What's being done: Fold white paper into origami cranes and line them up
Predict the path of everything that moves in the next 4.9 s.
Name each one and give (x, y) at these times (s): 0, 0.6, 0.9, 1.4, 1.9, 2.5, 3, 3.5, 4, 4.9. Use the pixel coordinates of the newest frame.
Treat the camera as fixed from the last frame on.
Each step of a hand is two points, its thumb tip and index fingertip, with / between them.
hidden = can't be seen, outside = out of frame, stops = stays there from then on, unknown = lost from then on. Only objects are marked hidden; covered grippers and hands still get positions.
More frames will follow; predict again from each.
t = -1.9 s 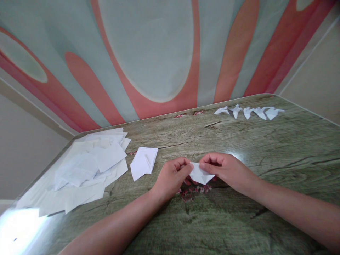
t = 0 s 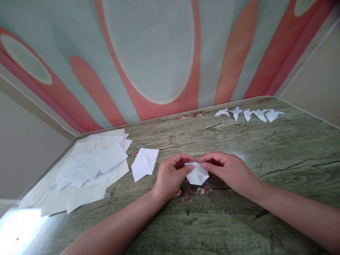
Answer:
small folded white origami paper: (197, 174) (199, 176) (196, 173) (194, 169) (192, 182) (192, 183) (190, 168) (201, 175) (204, 180) (208, 176)
left hand: (195, 166)/(194, 162) (195, 166)/(197, 168) (191, 163)/(188, 167) (188, 159)/(187, 164) (195, 173)/(194, 177) (197, 177)/(195, 170) (192, 166)/(190, 156) (200, 168)/(198, 173) (199, 168)/(199, 176) (203, 169)/(200, 173)
right hand: (203, 164)/(199, 164) (203, 165)/(203, 169) (204, 163)/(204, 167) (205, 163)/(207, 168) (200, 171)/(195, 169) (199, 171)/(201, 175) (202, 166)/(204, 169) (201, 165)/(200, 166) (201, 167)/(200, 170) (202, 166)/(199, 167)

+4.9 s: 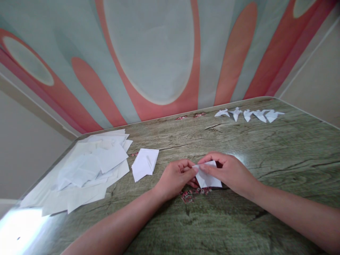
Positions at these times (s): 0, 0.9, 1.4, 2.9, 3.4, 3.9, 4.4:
left hand: (202, 169)/(199, 174) (201, 172)/(199, 177) (198, 173)/(199, 178) (200, 170)/(197, 175) (197, 170)/(198, 176) (201, 172)/(200, 178) (201, 176)/(199, 185)
right hand: (201, 167)/(199, 167) (201, 170)/(196, 171) (203, 173)/(196, 173) (204, 170)/(199, 172) (209, 171)/(202, 170) (206, 171)/(202, 172) (204, 176)/(204, 180)

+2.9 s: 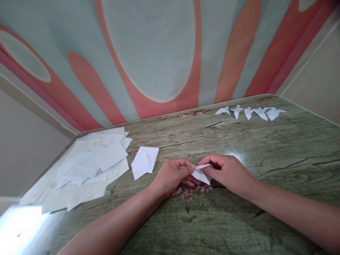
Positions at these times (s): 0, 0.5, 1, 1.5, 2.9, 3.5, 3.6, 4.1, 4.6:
small folded white origami paper: (201, 174) (203, 175) (204, 175) (204, 180) (207, 182) stops
left hand: (200, 168)/(198, 173) (197, 168)/(198, 174) (201, 170)/(200, 176) (201, 174)/(199, 183) (201, 168)/(199, 174) stops
right hand: (204, 168)/(200, 170) (209, 169)/(202, 168) (207, 169)/(202, 170) (204, 174)/(204, 178) (201, 168)/(201, 171) stops

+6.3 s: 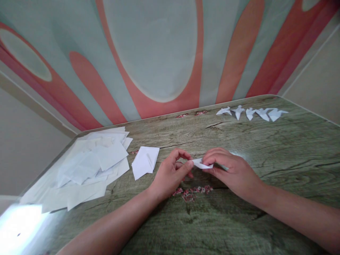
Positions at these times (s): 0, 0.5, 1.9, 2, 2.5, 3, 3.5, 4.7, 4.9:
small folded white origami paper: (201, 164) (204, 167) (202, 188) (202, 187) (203, 190) (201, 181) (197, 176) (196, 165) (196, 162)
left hand: (193, 163)/(191, 160) (196, 170)/(197, 169) (197, 174)/(198, 179) (198, 174)/(200, 178) (202, 176)/(202, 177) (204, 173)/(206, 165) (199, 167)/(197, 167) (193, 161)/(189, 163) (194, 162)/(188, 161)
right hand: (207, 168)/(205, 169) (202, 172)/(200, 164) (204, 176)/(203, 178) (204, 176)/(204, 178) (203, 178)/(204, 180) (203, 169)/(206, 173) (202, 168)/(203, 169) (204, 162)/(203, 160) (204, 166)/(205, 162)

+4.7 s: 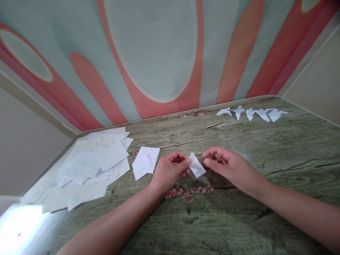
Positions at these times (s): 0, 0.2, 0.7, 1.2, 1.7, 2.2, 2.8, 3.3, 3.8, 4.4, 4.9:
small folded white origami paper: (196, 166) (197, 162) (197, 163) (200, 165) (201, 165) (202, 165) (202, 165) (200, 167) (199, 168) (205, 168) (202, 171)
left hand: (194, 161)/(190, 164) (195, 162)/(188, 162) (194, 167)/(197, 167) (194, 166)/(198, 167) (198, 169)/(197, 166) (197, 168)/(197, 164) (195, 167)/(198, 165) (193, 169)/(199, 171) (199, 170)/(200, 166) (198, 169)/(197, 170) (197, 166)/(197, 166)
right hand: (205, 162)/(203, 161) (204, 166)/(205, 162) (207, 165)/(204, 166) (208, 163)/(205, 164) (206, 165)/(202, 165) (204, 167)/(201, 164) (203, 169)/(201, 165) (204, 170)/(202, 169) (203, 171)/(204, 171) (203, 169)/(201, 167) (202, 170)/(204, 175)

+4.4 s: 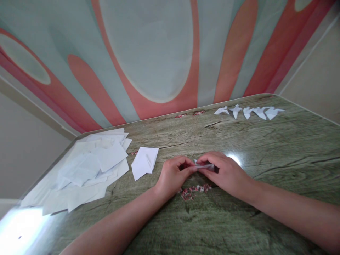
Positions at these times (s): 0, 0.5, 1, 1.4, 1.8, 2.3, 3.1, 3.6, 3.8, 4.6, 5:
small folded white origami paper: (202, 166) (200, 170) (199, 157) (195, 156) (199, 159) (194, 158) (190, 170) (193, 172) stops
left hand: (196, 168)/(195, 169) (195, 165)/(195, 165) (196, 163)/(191, 158) (194, 161)/(192, 166) (200, 166)/(197, 169) (206, 172)/(204, 167) (198, 167)/(197, 168) (199, 170)/(199, 173) (199, 169)/(201, 177) (197, 166)/(199, 173) (200, 168)/(201, 172)
right hand: (201, 168)/(199, 166) (199, 169)/(202, 174) (203, 164)/(204, 166) (208, 158)/(206, 153) (200, 165)/(200, 168) (202, 163)/(201, 166) (201, 165)/(200, 168) (201, 165)/(199, 167) (201, 167)/(200, 170) (201, 165)/(198, 163) (202, 161)/(197, 163)

